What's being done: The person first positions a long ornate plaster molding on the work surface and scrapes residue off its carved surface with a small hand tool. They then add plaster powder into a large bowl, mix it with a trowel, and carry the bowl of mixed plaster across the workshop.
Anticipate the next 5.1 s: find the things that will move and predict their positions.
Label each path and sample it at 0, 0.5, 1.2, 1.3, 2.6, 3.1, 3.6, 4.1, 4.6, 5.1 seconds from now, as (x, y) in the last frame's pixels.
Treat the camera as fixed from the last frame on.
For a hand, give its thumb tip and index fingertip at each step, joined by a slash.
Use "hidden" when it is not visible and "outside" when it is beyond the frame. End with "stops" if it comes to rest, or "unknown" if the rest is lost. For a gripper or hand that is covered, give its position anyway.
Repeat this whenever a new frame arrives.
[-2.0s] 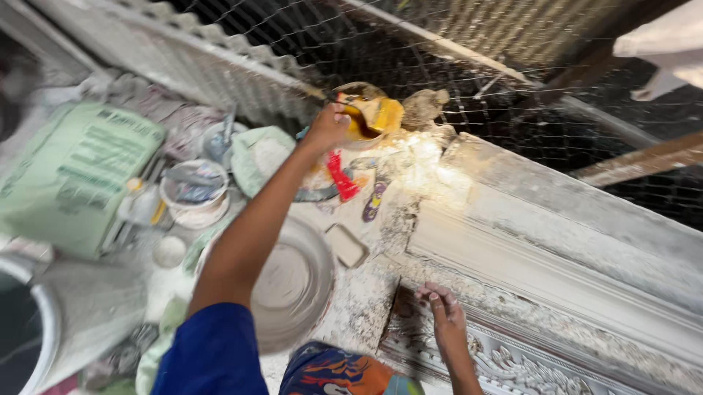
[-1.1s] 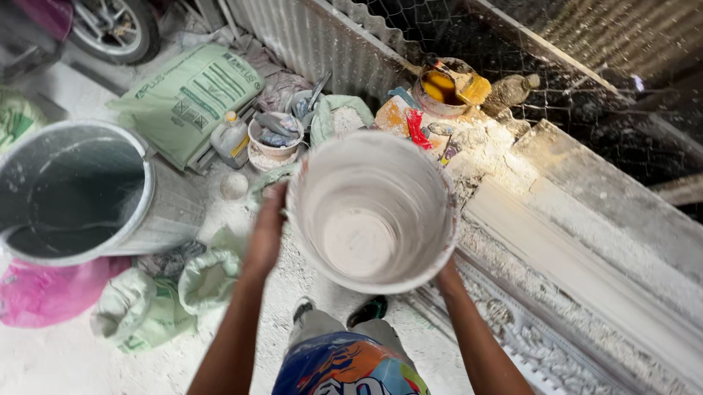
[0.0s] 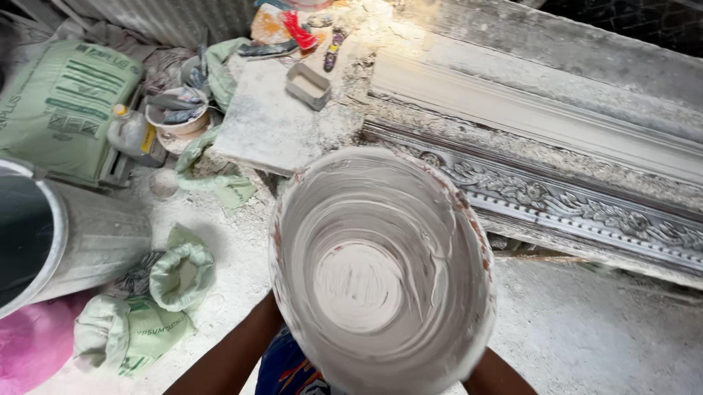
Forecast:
plaster-coated orange bucket: (380, 272) (306, 152) (285, 124) (285, 126) (275, 129) (277, 146) (235, 137) (256, 142) (253, 122) (261, 117)
purple-handled putty knife: (334, 47) (334, 47) (334, 47) (334, 47) (334, 47) (334, 47) (339, 49) outside (229, 110) hidden
left hand: (320, 241)/(345, 241) (230, 155)/(255, 144) (267, 106)/(242, 88) (264, 119)/(242, 93) (223, 93)/(220, 90) (257, 22)/(243, 2) (354, 70)/(348, 66) (229, 11)/(225, 17) (206, 139)/(211, 140) (255, 131)/(254, 128)
right hand: (443, 274)/(416, 261) (370, 128)/(348, 123) (307, 87)/(323, 92) (316, 80)/(326, 88) (301, 90)/(327, 77) (326, 140)/(338, 138) (303, 148)/(309, 155) (313, 119)/(320, 116) (286, 92)/(272, 60) (265, 66)/(271, 70)

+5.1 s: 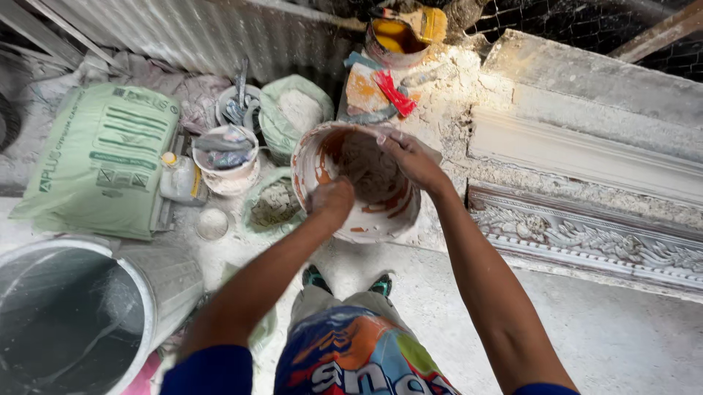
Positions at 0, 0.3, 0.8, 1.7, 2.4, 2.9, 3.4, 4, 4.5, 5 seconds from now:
plaster-coated orange bucket: (357, 182) (352, 182) (346, 181) (340, 182) (340, 181) (337, 176) (339, 180) (352, 198) (344, 192) (343, 191)
purple-handled putty knife: hidden hidden hidden hidden (353, 233) (311, 199) (330, 222) (372, 259) (338, 234) (307, 211)
left hand: (346, 193)/(344, 189) (350, 180)/(349, 184) (348, 180)/(345, 183) (335, 178)/(324, 183) (342, 233)/(338, 237) (327, 235)/(323, 232) (320, 228)/(316, 230) (373, 274)/(369, 262) (344, 262)/(340, 258) (322, 232)/(318, 230)
right hand: (378, 143)/(373, 140) (368, 138)/(358, 130) (358, 135)/(363, 133) (350, 135)/(350, 131) (354, 134)/(351, 129) (355, 132)/(353, 129) (351, 132)/(350, 124) (359, 182)/(346, 155) (323, 178)/(318, 155) (320, 165)/(316, 150)

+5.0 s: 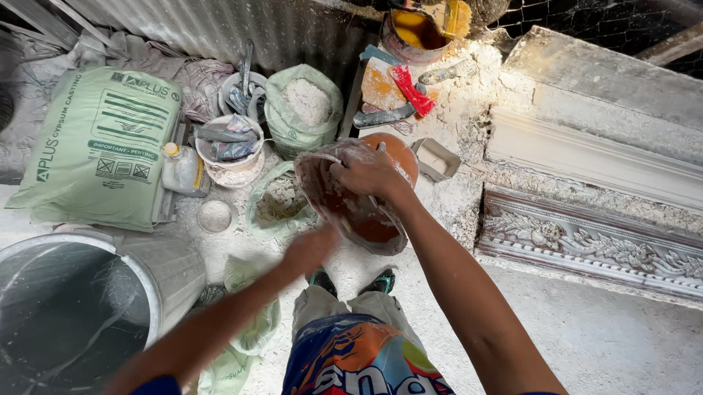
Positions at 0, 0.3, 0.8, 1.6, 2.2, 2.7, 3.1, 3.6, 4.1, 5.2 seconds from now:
plaster-coated orange bucket: (356, 193) (360, 194) (363, 195) (393, 168) (372, 179) (377, 193) (386, 188) (380, 197) (374, 204) (368, 194)
purple-handled putty knife: (317, 212) (299, 198) (325, 189) (382, 169) (366, 152) (402, 214) (406, 194) hidden hidden (342, 219)
left hand: (332, 233)/(328, 231) (292, 200)/(290, 192) (313, 205)/(311, 202) (362, 196)/(355, 184) (372, 178)/(368, 180) (390, 219)/(382, 214) (398, 211)/(394, 203) (404, 188)/(405, 195) (396, 208)/(390, 215) (341, 237)/(334, 223)
right hand: (333, 167)/(328, 148) (330, 174)/(329, 162) (357, 161)/(357, 143) (456, 168)/(451, 134) (430, 165)/(418, 134) (432, 163)/(417, 142) (440, 194)/(455, 156) (438, 171)/(424, 161) (416, 181)/(403, 166) (404, 156)/(393, 151)

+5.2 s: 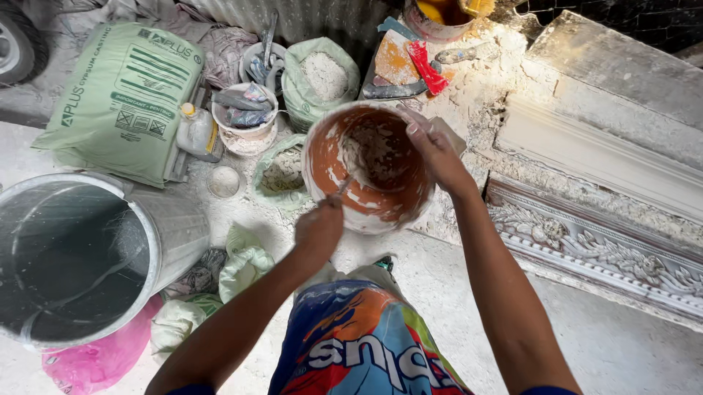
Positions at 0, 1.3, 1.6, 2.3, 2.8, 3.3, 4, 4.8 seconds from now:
plaster-coated orange bucket: (370, 167) (370, 146) (370, 144) (383, 147) (376, 139) (372, 137) (366, 134) (364, 131)
purple-handled putty knife: (342, 190) (319, 143) hidden hidden hidden hidden hidden (336, 122)
left hand: (338, 207)/(333, 193) (308, 175)/(300, 156) (372, 199)/(370, 197) (382, 166)/(376, 167) (394, 158)/(386, 165) (371, 169)/(370, 163) (348, 167)/(348, 160) (326, 163)/(324, 161)
right hand: (410, 131)/(401, 126) (367, 137)/(356, 113) (367, 132)/(358, 110) (405, 110)/(412, 105) (385, 97)/(373, 88) (364, 90)/(349, 83) (355, 86)/(351, 78) (360, 81)/(355, 71)

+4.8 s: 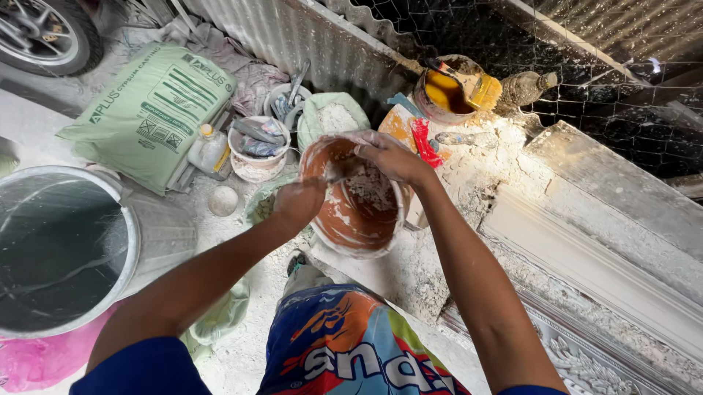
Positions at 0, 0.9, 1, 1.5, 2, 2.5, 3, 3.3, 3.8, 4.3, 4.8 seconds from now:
plaster-coated orange bucket: (355, 193) (393, 129) (400, 122) (413, 121) (419, 122) (431, 142) (356, 202) (335, 200) (336, 201) (328, 198) (328, 198)
purple-handled putty knife: (335, 176) (330, 209) (335, 202) (334, 224) (333, 248) (341, 186) (330, 194) hidden hidden hidden (307, 163)
left hand: (317, 212)/(316, 209) (319, 211)/(327, 213) (329, 214)/(337, 218) (323, 249)/(306, 236) (320, 275)/(316, 261) (335, 193)/(336, 185) (302, 214)/(309, 202) (343, 222)/(342, 219) (330, 205)/(330, 206) (315, 196)/(318, 190) (283, 203)/(286, 189)
right hand: (358, 150)/(358, 138) (452, 112)/(447, 94) (461, 109)/(455, 89) (476, 106)/(468, 82) (486, 114)/(477, 87) (507, 144)/(504, 117) (391, 159)/(388, 147) (345, 150)/(348, 139) (335, 154)/(347, 142) (314, 152)/(320, 145) (306, 152)/(315, 134)

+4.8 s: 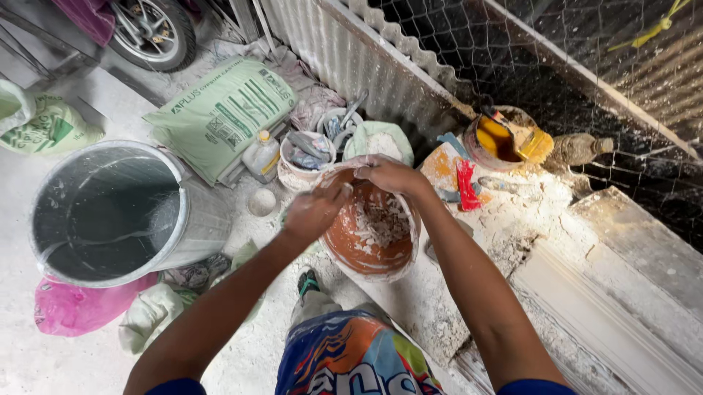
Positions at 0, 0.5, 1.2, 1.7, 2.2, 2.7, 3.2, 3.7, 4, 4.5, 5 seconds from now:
plaster-coated orange bucket: (366, 219) (366, 222) (368, 218) (381, 215) (388, 221) (389, 217) (415, 188) (468, 152) (469, 152) (463, 161) (549, 170)
purple-handled putty knife: (354, 183) (336, 217) (322, 195) (335, 188) (401, 208) (382, 202) (295, 236) (359, 233) (369, 226) (379, 262) (397, 220)
left hand: (324, 215)/(329, 203) (320, 224)/(322, 215) (295, 201)/(312, 198) (331, 210)/(340, 197) (407, 228)/(399, 226) (381, 229)/(373, 216) (312, 247)/(299, 235) (377, 269)/(368, 251) (374, 246)/(367, 233) (381, 284)/(374, 269) (388, 244)/(390, 226)
right hand: (355, 172)/(366, 158) (358, 177)/(362, 162) (354, 176)/(357, 165) (380, 163)/(377, 156) (424, 167)/(415, 160) (411, 161)/(401, 156) (454, 169)/(449, 165) (489, 165)/(482, 155) (490, 170)/(483, 159) (504, 192)/(493, 177) (588, 218)/(579, 203)

